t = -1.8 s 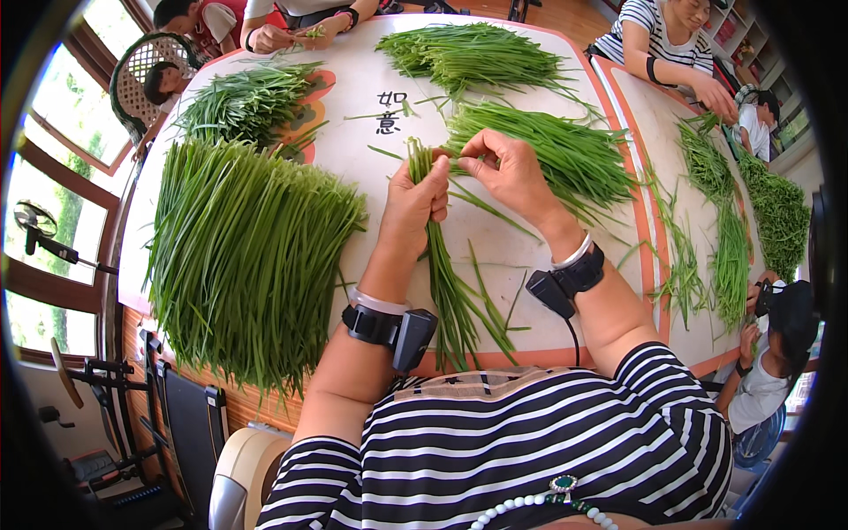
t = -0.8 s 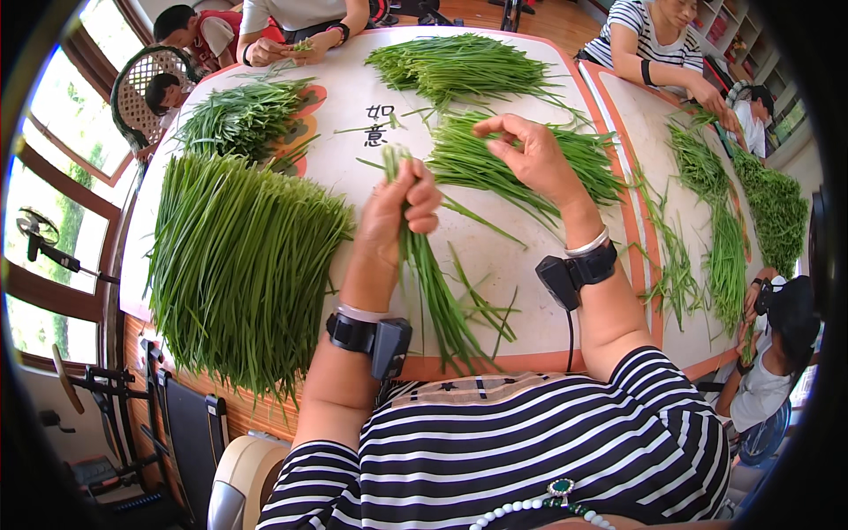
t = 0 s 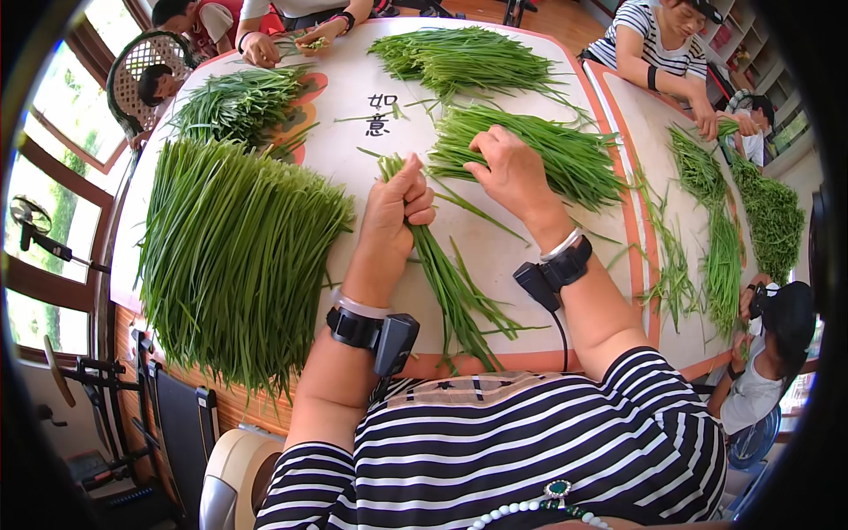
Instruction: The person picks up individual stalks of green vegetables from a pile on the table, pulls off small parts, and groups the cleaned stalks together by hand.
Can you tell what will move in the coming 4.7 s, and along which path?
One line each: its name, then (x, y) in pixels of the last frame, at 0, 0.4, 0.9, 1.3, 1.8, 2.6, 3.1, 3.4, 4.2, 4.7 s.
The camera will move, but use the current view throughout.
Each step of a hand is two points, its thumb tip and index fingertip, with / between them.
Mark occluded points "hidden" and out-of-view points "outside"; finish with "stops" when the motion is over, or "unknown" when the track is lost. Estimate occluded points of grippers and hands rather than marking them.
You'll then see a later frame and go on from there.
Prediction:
bunch of green chive stalks: (429, 252) (435, 252) (436, 253) (437, 254) (433, 248) (428, 252) (429, 252) (428, 251) (429, 251) (427, 230)
left hand: (407, 152)/(409, 170) (431, 166)/(426, 172) (435, 165)/(440, 166) (431, 165)/(432, 167) (415, 156)/(427, 158) (403, 154)/(411, 162) (409, 155)/(415, 165) (416, 158)/(419, 168) (426, 167)/(429, 172) (433, 158)/(434, 165)
right hand: (473, 158)/(482, 155) (477, 157)/(479, 151) (474, 166)/(474, 159) (474, 167)/(475, 162) (460, 183)/(464, 179) (471, 168)/(475, 165) (467, 170)/(466, 166) (467, 163)/(468, 157) (461, 174)/(463, 167) (450, 280)/(420, 283)

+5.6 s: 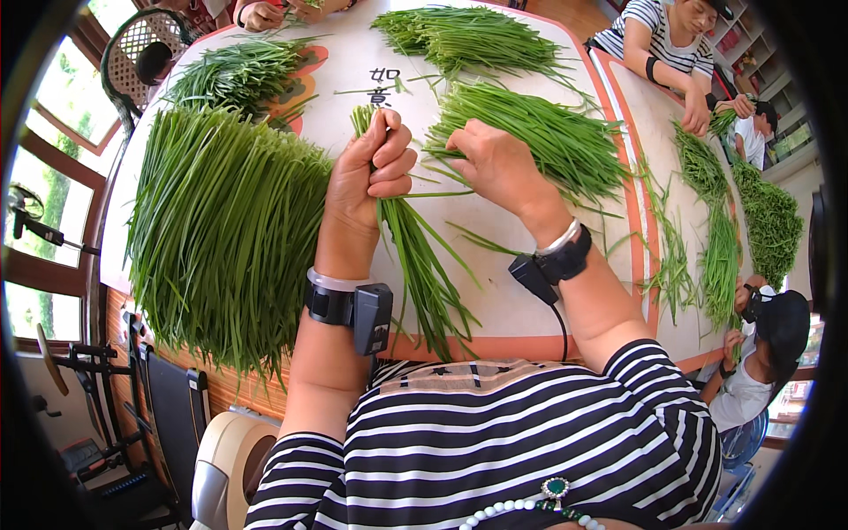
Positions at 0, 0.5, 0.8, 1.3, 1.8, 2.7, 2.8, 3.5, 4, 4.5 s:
bunch of green chive stalks: (405, 236) (420, 229) (423, 230) (405, 229) (435, 233) (407, 229) (412, 232) (427, 233) (434, 230) (424, 232)
left hand: (374, 115)/(394, 123) (417, 132)/(417, 136) (420, 127)/(432, 131) (360, 109)/(380, 123) (431, 133)/(440, 133) (393, 117)/(398, 130) (402, 124)/(407, 129) (406, 125)/(416, 138) (426, 131)/(433, 139) (399, 119)/(406, 140)
right hand: (458, 161)/(460, 149) (469, 139)/(474, 137) (456, 154)/(463, 148) (463, 150)/(464, 145) (463, 143)/(463, 136) (466, 151)/(475, 147) (469, 143)/(479, 140) (483, 132)/(490, 131) (461, 160)/(468, 159) (464, 151)/(473, 148)

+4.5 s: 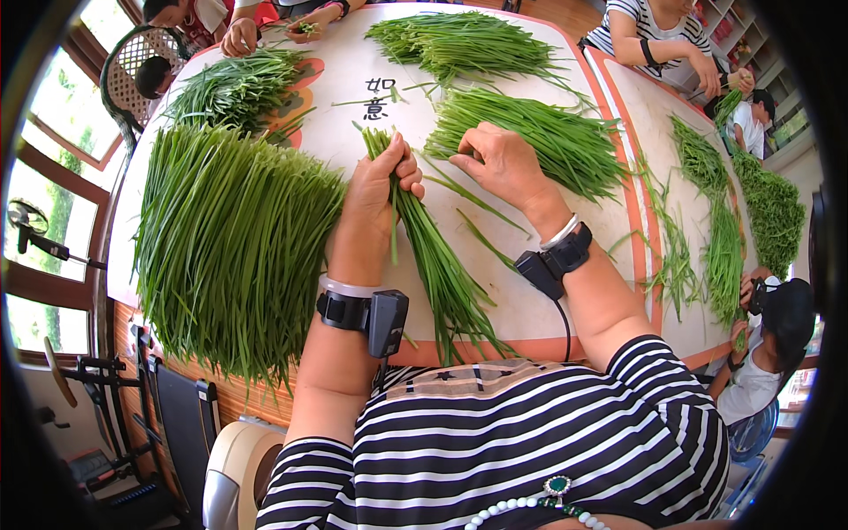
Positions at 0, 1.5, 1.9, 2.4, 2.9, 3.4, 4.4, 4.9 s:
bunch of green chive stalks: (425, 241) (430, 238) (399, 243) (436, 243) (458, 260) (448, 237) stops
left hand: (396, 130)/(404, 151) (414, 140)/(424, 143) (360, 130)/(368, 154) (422, 142)/(428, 156) (495, 196)/(496, 210) (430, 145)/(440, 150) stops
right hand: (462, 158)/(471, 155) (453, 163)/(458, 160) (455, 177)/(464, 170) (471, 153)/(475, 155) (492, 127)/(499, 122) (480, 135)/(487, 135) (479, 146)/(484, 145) (481, 153)/(488, 142)

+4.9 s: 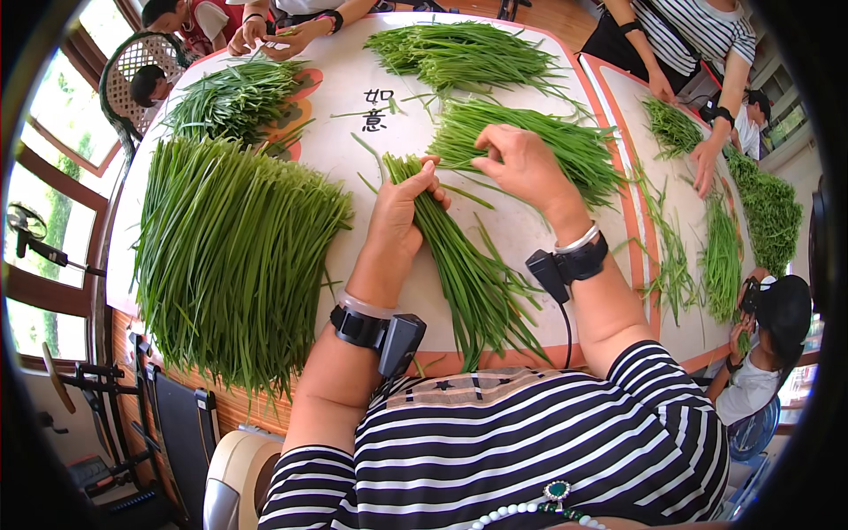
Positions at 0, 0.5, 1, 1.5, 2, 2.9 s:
left hand: (430, 162)/(435, 158) (436, 163)/(434, 163) (416, 153)/(423, 161) (424, 155)/(429, 159) (430, 159)/(436, 155) (422, 152)/(433, 158)
right hand: (479, 163)/(485, 152) (446, 171)/(448, 165) (460, 159)/(467, 153) (479, 136)/(484, 133) (453, 167)/(459, 166) (467, 157)/(474, 153)

